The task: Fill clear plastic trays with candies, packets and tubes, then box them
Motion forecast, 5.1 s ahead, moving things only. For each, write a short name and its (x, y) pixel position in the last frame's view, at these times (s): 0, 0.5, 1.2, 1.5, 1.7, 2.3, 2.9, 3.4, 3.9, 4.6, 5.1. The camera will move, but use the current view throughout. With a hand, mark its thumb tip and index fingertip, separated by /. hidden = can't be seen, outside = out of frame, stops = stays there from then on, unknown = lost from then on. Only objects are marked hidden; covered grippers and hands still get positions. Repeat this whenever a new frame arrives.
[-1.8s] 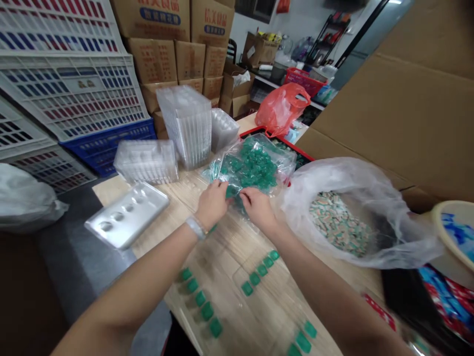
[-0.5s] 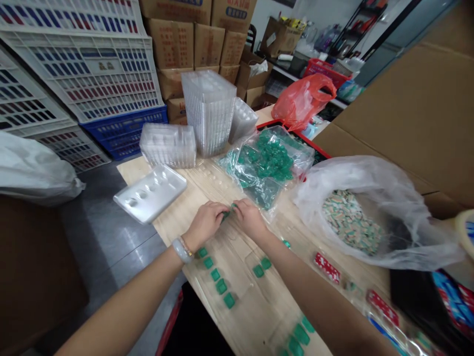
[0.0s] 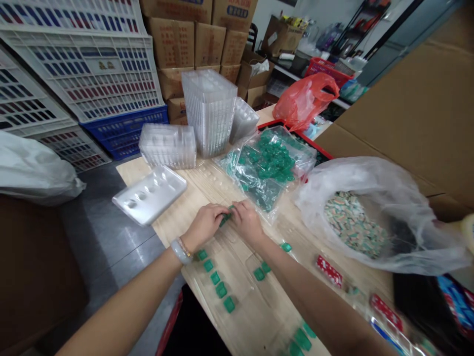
clear tray with green candies: (221, 274) (221, 274) (221, 274) (221, 274) (221, 274) (221, 274) (221, 274) (221, 274) (221, 274) (247, 300) (238, 295)
green square candy: (231, 210) (233, 210) (231, 209) (236, 206) (239, 204) (236, 208) (233, 207) (240, 199) (232, 208) (226, 217) (226, 217)
left hand: (222, 215)/(232, 213) (222, 215)/(233, 213) (222, 215)/(233, 213) (221, 216)/(231, 214) (223, 215)/(234, 213) (222, 219)/(231, 217) (231, 207)/(235, 206) (229, 220)/(235, 215) (225, 263)/(233, 228) (245, 312)/(245, 255) (243, 183)/(246, 181)
right hand: (235, 208)/(230, 203) (235, 213)/(230, 207) (232, 207)/(232, 212) (235, 204)/(235, 208) (240, 202)/(241, 206) (237, 208)/(235, 209) (239, 207)/(236, 203) (239, 201)/(237, 198) (234, 211)/(230, 206) (238, 213)/(233, 204) (244, 160)/(243, 158)

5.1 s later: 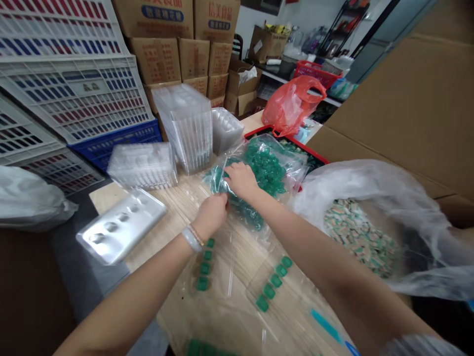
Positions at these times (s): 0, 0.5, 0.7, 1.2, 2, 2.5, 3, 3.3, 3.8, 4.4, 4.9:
green square candy: hidden (217, 226) (216, 227) (212, 233) stops
left hand: (227, 204)/(231, 200) (206, 246)/(208, 236) (209, 251)/(212, 241) (207, 256)/(213, 243) (204, 244)/(211, 232) (205, 247)/(210, 236) (196, 213)/(202, 208) (234, 177)/(240, 175) (248, 174)/(251, 163) (212, 193)/(213, 195) (190, 212)/(193, 203)
right hand: (228, 178)/(226, 175) (219, 233)/(211, 230) (217, 233)/(211, 230) (213, 234)/(205, 234) (211, 242)/(206, 243) (210, 242)/(207, 245) (204, 216)/(201, 213) (206, 213)/(202, 217) (206, 219)/(203, 222) (219, 203)/(212, 197) (205, 204)/(200, 201)

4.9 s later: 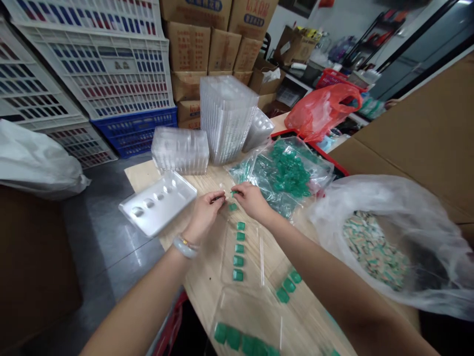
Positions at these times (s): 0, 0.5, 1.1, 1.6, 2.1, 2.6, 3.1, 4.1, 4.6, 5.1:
left hand: (224, 199)/(225, 192) (219, 201)/(227, 196) (221, 192)/(224, 195) (218, 199)/(224, 197) (224, 189)/(230, 186) (218, 192)/(221, 189) (218, 205)/(225, 204) (217, 205)/(224, 206) (218, 208)/(224, 210) (220, 213)/(226, 215)
right hand: (235, 195)/(230, 191) (234, 195)/(229, 190) (234, 194)/(232, 192) (227, 197)/(227, 197) (231, 195)/(225, 189) (226, 184)/(224, 184) (231, 185)/(226, 185) (228, 187)/(224, 189) (226, 193)/(225, 194) (230, 195)/(228, 192)

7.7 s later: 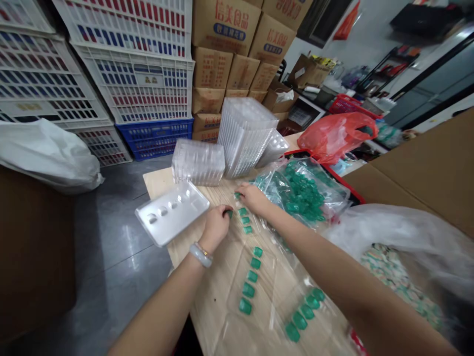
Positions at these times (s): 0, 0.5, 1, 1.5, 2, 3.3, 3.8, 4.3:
clear tray with green candies: hidden hidden hidden hidden hidden outside (280, 288) (278, 312)
green square candy: (230, 213) (230, 213) (239, 196) (238, 197) (235, 195) hidden hidden hidden
left hand: (226, 214)/(234, 210) (227, 214)/(235, 209) (236, 195)/(240, 191) (236, 198)/(240, 197) (233, 198)/(239, 198) outside (256, 304)/(250, 289) unknown
right hand: (242, 195)/(235, 195) (239, 198)/(235, 198) (246, 197)/(241, 195) (249, 203)/(241, 198) (242, 202)/(238, 202) outside outside/(312, 336) outside

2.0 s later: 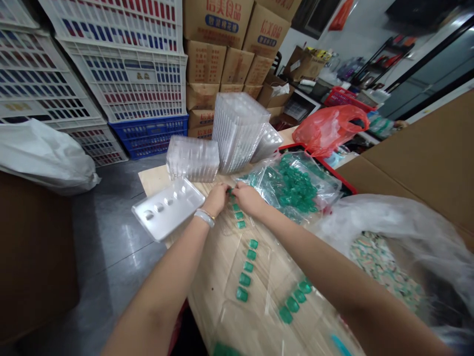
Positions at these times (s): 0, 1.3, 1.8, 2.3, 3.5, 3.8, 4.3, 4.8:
clear tray with green candies: hidden (237, 350) (272, 273) (267, 291) (372, 352) stops
clear tray with green candies: (252, 270) (252, 270) (252, 270) (252, 270) (252, 270) (252, 270) (252, 270) (251, 331)
clear tray with green candies: (298, 298) (298, 298) (298, 298) (298, 298) outside outside outside outside
left hand: (228, 194)/(234, 193) outside (250, 290)/(244, 277) unknown
right hand: (237, 197)/(233, 198) outside outside/(301, 316) outside outside outside outside (290, 339)/(283, 324)

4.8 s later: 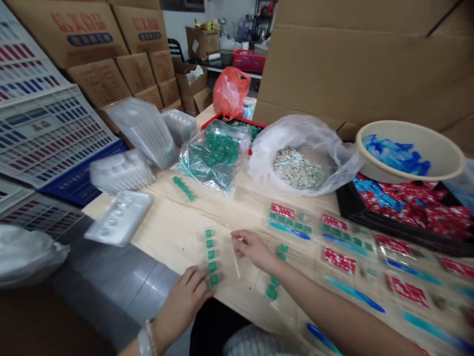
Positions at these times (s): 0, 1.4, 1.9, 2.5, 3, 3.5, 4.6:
clear tray with green candies: (216, 256) (397, 293) (364, 286) (367, 281) stops
clear tray with green candies: (184, 188) hidden hidden (299, 247) (351, 326) (369, 332) (365, 341)
right hand: (234, 242)/(231, 238) (467, 327)/(461, 321) (402, 293)/(411, 283) (366, 274)/(373, 262) (395, 333)/(389, 325) (435, 352)/(420, 336) outside

